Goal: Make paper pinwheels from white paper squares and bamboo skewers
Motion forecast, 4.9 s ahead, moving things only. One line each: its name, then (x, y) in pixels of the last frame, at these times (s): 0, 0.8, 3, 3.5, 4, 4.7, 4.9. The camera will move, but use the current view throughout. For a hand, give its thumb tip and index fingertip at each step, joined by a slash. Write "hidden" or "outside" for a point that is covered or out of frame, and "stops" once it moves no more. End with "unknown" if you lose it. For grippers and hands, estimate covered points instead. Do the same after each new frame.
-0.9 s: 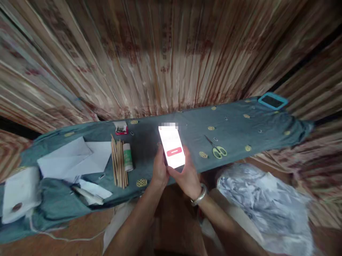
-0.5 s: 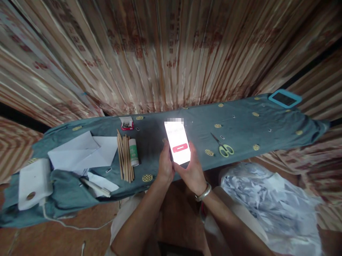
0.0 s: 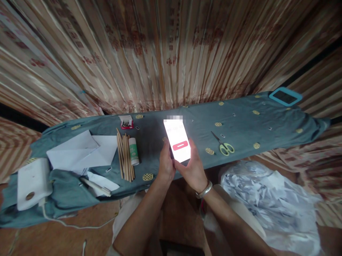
black smartphone: (177, 140) (175, 141) hidden (280, 126) stops
left hand: (167, 138)/(177, 135) (165, 137)/(177, 136) (182, 148)/(183, 147) (206, 203)/(202, 212) unknown

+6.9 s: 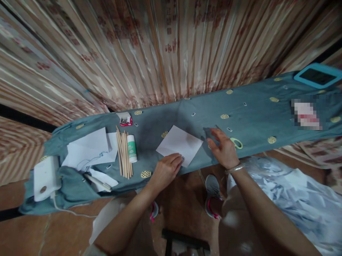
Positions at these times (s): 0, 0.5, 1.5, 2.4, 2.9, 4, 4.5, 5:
left hand: (181, 165)/(184, 160) (176, 163)/(177, 154) (166, 148)/(163, 145) (170, 155)/(171, 147) (172, 152)/(174, 142) (187, 170)/(184, 150) (187, 171)/(184, 151) (178, 171)/(175, 152)
right hand: (207, 140)/(207, 130) (202, 150)/(196, 140) (198, 153)/(209, 130) (193, 157)/(190, 157) (195, 147)/(196, 150) (194, 145)/(197, 150) (188, 149)/(194, 140) (198, 153)/(203, 141)

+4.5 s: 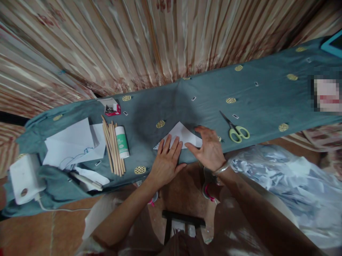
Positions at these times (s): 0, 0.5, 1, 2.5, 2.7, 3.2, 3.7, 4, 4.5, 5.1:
white paper square with blue drawings: (180, 137) (181, 139) (181, 140) (178, 149) (179, 152) (173, 146) (170, 142) stops
left hand: (185, 165)/(182, 143) (176, 165)/(172, 145) (163, 168)/(159, 150) (174, 164)/(179, 160) (170, 166)/(177, 162) (161, 157)/(163, 161) (177, 169)/(181, 154) (179, 169)/(179, 150) stops
right hand: (187, 142)/(194, 130) (198, 145)/(204, 131) (211, 143)/(208, 133) (200, 153)/(182, 143) (202, 160)/(184, 149) (186, 145)/(188, 145) (186, 141)/(188, 142) (186, 140)/(188, 141) (186, 139)/(188, 141) (180, 145)/(187, 129)

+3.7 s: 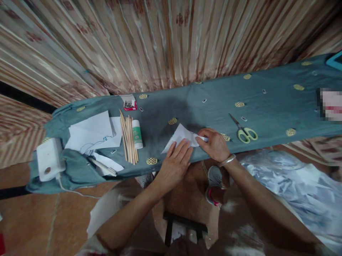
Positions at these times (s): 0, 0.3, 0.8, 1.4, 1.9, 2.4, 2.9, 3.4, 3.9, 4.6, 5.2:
white paper square with blue drawings: (182, 137) (181, 137) (181, 137) (182, 137) (185, 138) (183, 140) (188, 150) (205, 141) (189, 128) (178, 110) (168, 106)
green-handled scissors: (243, 131) (243, 131) (243, 131) (243, 131) (243, 131) (243, 131) (243, 131) (243, 131) (241, 128) (213, 124) (202, 143)
left hand: (187, 161)/(193, 148) (189, 162)/(190, 145) (189, 163)/(189, 145) (189, 164)/(189, 146) (175, 166)/(177, 149) (165, 169)/(165, 153) (164, 157)/(160, 142) (197, 148)/(193, 142) (179, 133)/(176, 133) (170, 120)/(167, 118) (160, 116)/(157, 114)
right hand: (196, 137)/(198, 139) (196, 136)/(198, 138) (196, 135)/(198, 138) (191, 139)/(198, 126) (206, 139)/(210, 127) (206, 140)/(204, 132) (205, 142)/(203, 142) (215, 127)/(214, 125) (246, 131)/(245, 124) (217, 128)/(213, 124) (202, 144)/(192, 141)

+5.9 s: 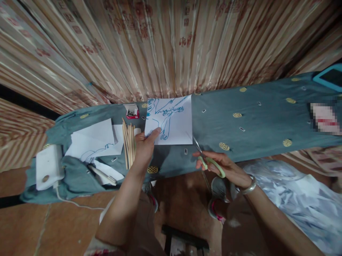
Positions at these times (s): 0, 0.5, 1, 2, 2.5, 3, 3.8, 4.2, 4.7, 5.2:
white paper square with blue drawings: (169, 122) (173, 123) (174, 125) (174, 125) (176, 127) (179, 129) (182, 131) (184, 132) stops
left hand: (161, 129)/(159, 127) (165, 131)/(162, 129) (165, 132)/(163, 131) (164, 132)/(162, 130) (166, 134)/(165, 133) (168, 135)/(167, 133) (172, 137)/(170, 136) (174, 138)/(172, 137) stops
right hand: (207, 166)/(193, 157) (204, 168)/(191, 161) (203, 168)/(191, 160) (200, 168)/(192, 161) (199, 169)/(191, 161) (199, 170)/(191, 161) (199, 168)/(194, 163) (198, 167)/(197, 166) (198, 167)/(192, 161) (198, 167)/(191, 160)

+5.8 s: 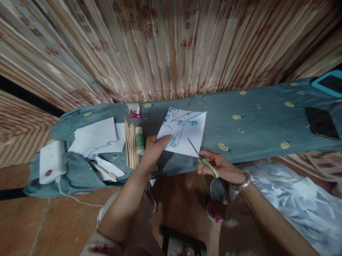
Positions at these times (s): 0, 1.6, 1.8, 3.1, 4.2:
white paper square with blue drawings: (182, 131) (196, 126) (187, 127) (173, 114) (173, 116)
green-handled scissors: (202, 159) (219, 132) (211, 134) (190, 158) (190, 158)
left hand: (173, 137)/(171, 136) (199, 140)/(190, 133) (197, 140)/(192, 131) (179, 126)/(172, 117) (180, 127)/(174, 119)
right hand: (199, 171)/(192, 160) (207, 134)/(213, 128) (199, 136)/(203, 131) (185, 164)/(182, 164) (183, 166)/(183, 162)

